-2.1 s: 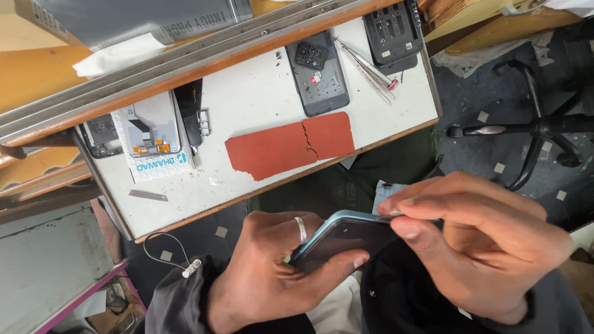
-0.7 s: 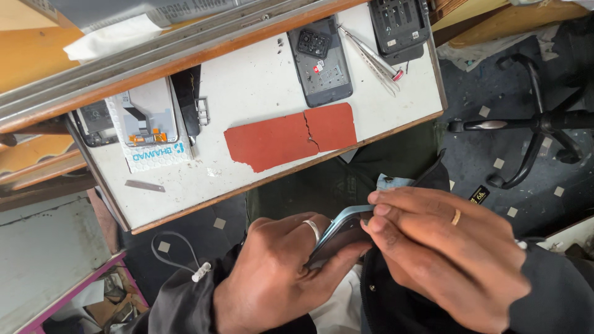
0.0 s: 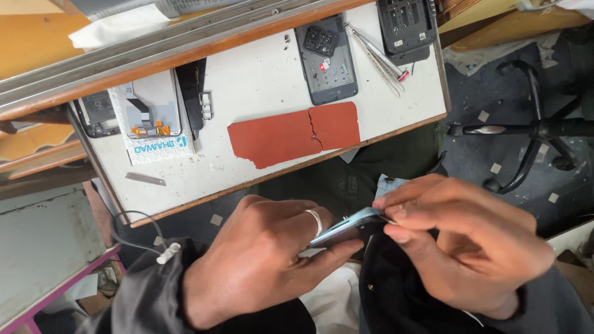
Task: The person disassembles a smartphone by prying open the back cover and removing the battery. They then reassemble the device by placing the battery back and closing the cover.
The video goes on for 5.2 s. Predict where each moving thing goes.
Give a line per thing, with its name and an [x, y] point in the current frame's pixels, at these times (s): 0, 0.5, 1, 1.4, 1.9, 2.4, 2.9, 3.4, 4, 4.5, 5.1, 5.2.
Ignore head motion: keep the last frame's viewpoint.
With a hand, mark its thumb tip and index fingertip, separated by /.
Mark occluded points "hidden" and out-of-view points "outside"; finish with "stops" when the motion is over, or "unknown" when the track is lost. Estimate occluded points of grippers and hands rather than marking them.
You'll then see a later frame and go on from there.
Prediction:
smartphone body with battery: [348, 232] [347, 226] [343, 226] [337, 230] [336, 230] [328, 227] [329, 227] [331, 217] [329, 213] [323, 212] [320, 219] [320, 222]
light blue phone frame cover: [345, 224] [344, 204] [340, 201] [335, 210] [333, 210] [338, 183] [350, 219] [336, 174] [331, 174] [320, 181] [313, 192] [316, 195]
thin metal pry blade: [388, 220] [414, 199] hidden hidden hidden [437, 171] [385, 175] [378, 191] [380, 192] [371, 187] [370, 186] [377, 192]
left hand: [352, 254]/[323, 240] [359, 250]/[333, 233] [355, 244]/[320, 239] [351, 244]/[304, 248] [350, 249]/[307, 250] [336, 226]/[335, 210] [325, 208]/[338, 191] [350, 214]/[337, 192] [353, 213]/[340, 193] [359, 217]/[334, 188] [362, 236]/[325, 209] [363, 240]/[327, 209]
right hand: [389, 224]/[401, 206] [422, 210]/[422, 184] [400, 208]/[413, 198] [396, 211]/[398, 196] [384, 200]/[396, 201] [445, 185]/[441, 165] [383, 190]/[383, 163] [384, 201]/[397, 184] [385, 200]/[400, 187] [374, 190]/[390, 183] [375, 193]/[389, 184] [379, 195]/[396, 186]

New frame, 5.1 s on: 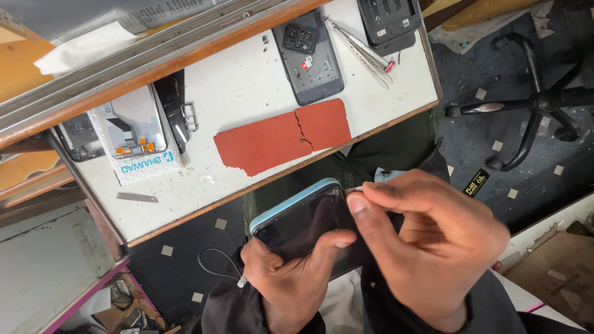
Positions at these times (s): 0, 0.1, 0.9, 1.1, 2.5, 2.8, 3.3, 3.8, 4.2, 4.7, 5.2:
smartphone body with battery: [308, 225] [309, 229] [328, 254] [316, 257] [305, 268] [307, 267] [320, 280] [329, 297] [325, 295] [305, 196] [302, 173]
light blue phone frame cover: [299, 198] [303, 201] [341, 254] [308, 257] [305, 265] [307, 264] [315, 277] [324, 293] [321, 293] [312, 198] [309, 176]
thin metal pry blade: [354, 189] [360, 196] [375, 180] hidden hidden hidden hidden hidden hidden hidden hidden
left hand: [352, 240]/[314, 214] [354, 244]/[316, 213] [308, 231]/[333, 232] [299, 205]/[339, 244] [321, 198]/[381, 206] [327, 197]/[382, 202] [328, 200]/[368, 218] [319, 229]/[353, 228] [317, 222]/[354, 220] [271, 136]/[273, 108] [273, 123]/[254, 95]
right hand: [359, 197]/[373, 187] [363, 198]/[379, 189] [380, 196]/[364, 177] [358, 204]/[347, 173] [348, 223]/[373, 202] [351, 222]/[372, 195] [350, 226]/[347, 194] [343, 254]/[341, 225] [338, 248]/[331, 216] [336, 256]/[328, 218] [361, 184]/[358, 164]

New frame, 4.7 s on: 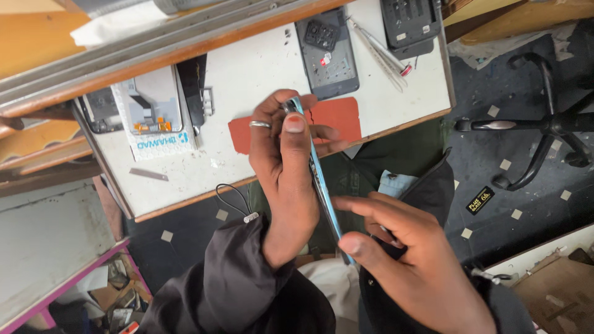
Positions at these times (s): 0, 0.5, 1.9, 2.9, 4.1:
smartphone body with battery: [317, 181] [318, 158] [277, 99] [281, 105] [279, 100]
light blue phone frame cover: [324, 184] [324, 161] [307, 103] [305, 113] [303, 100]
left hand: [292, 119]/[295, 96] [296, 106]/[279, 80] [284, 60]/[242, 56] [277, 64]/[244, 59] [275, 59]/[240, 55]
right hand: [342, 241]/[336, 207] [372, 176]/[370, 158] [328, 136]/[326, 123] [336, 135]/[337, 123] [331, 137]/[332, 130]

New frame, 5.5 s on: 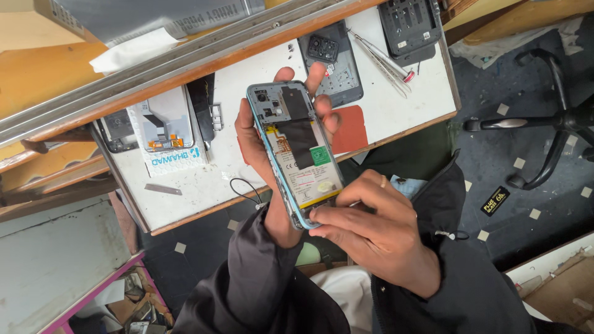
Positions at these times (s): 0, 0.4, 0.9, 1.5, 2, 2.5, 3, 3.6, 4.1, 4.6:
smartphone body with battery: [295, 154] [298, 164] [292, 164] [291, 168] [291, 173] [294, 176] [301, 187] [295, 185] [306, 193] [319, 197]
light blue phone frame cover: [295, 154] [298, 164] [292, 164] [291, 168] [291, 173] [294, 176] [301, 187] [295, 185] [306, 193] [319, 197]
left hand: [242, 105]/[287, 81] [230, 110]/[288, 80] [225, 107]/[280, 70] [230, 115]/[304, 89] [321, 181]/[313, 154] [325, 188]/[315, 162] [331, 206]/[325, 186] [332, 206]/[323, 184] [342, 210]/[336, 190] [347, 212]/[344, 191]
right hand: [311, 238]/[314, 212] [313, 247]/[340, 177] [327, 240]/[344, 188] [333, 215]/[336, 221] [341, 212]/[342, 208] [335, 212]/[342, 215] [337, 217]/[342, 223] [336, 224]/[349, 229] [336, 198]/[339, 192] [344, 199]/[358, 205]

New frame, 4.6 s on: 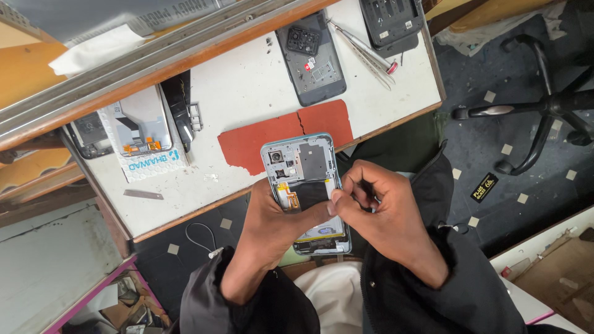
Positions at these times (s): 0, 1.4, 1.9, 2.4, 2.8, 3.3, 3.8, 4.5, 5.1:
smartphone body with battery: [306, 195] [318, 203] [321, 205] [318, 195] [318, 195] [322, 197] [325, 202] [332, 206] [329, 226]
light blue phone frame cover: [306, 195] [319, 203] [321, 205] [320, 197] [324, 199] [326, 200] [331, 204] [348, 248] [335, 284]
left hand: [336, 209]/[331, 188] [348, 211]/[346, 190] [345, 216]/[342, 192] [270, 159]/[320, 155] [273, 156]/[339, 154] [272, 159]/[348, 164] [275, 164]/[353, 163] [293, 246]/[366, 181] [297, 288]/[383, 202]
right hand: [332, 196]/[346, 202] [336, 185]/[360, 189] [343, 183]/[356, 189] [345, 175]/[349, 179] [352, 168]/[351, 169] [358, 171]/[359, 176] [366, 179]/[364, 179] [430, 148]/[430, 136] [395, 205]/[390, 185]

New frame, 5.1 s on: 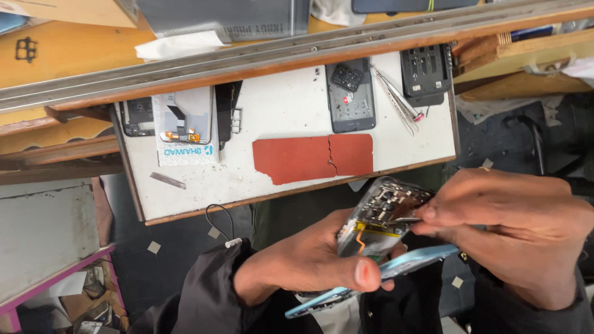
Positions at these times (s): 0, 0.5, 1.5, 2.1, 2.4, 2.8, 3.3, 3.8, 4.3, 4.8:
smartphone body with battery: [376, 227] [385, 231] [376, 231] [376, 231] [372, 224] [347, 222] [315, 191] [298, 181] [279, 183] [259, 196]
light blue phone frame cover: [376, 278] [378, 290] [375, 286] [366, 288] [365, 278] [353, 253] [327, 197] [316, 187] [340, 166] [342, 126]
thin metal pry blade: [407, 220] [407, 221] [399, 215] [396, 217] [391, 220] hidden hidden hidden hidden hidden
left hand: [364, 263]/[414, 220] [390, 285]/[423, 239] [388, 285]/[404, 257] [387, 284]/[408, 247] [377, 264]/[393, 257] [349, 217]/[390, 221] [279, 157]/[347, 159] [263, 156]/[325, 150] [239, 170]/[296, 150] [201, 181]/[270, 153]
right hand: [428, 223]/[430, 204] [436, 240]/[428, 211] [421, 222]/[421, 204] [419, 226]/[418, 210] [413, 220]/[410, 210] [436, 182]/[440, 153] [414, 211]/[405, 201] [349, 257]/[349, 232] [394, 190]/[402, 176] [385, 161]/[379, 169]

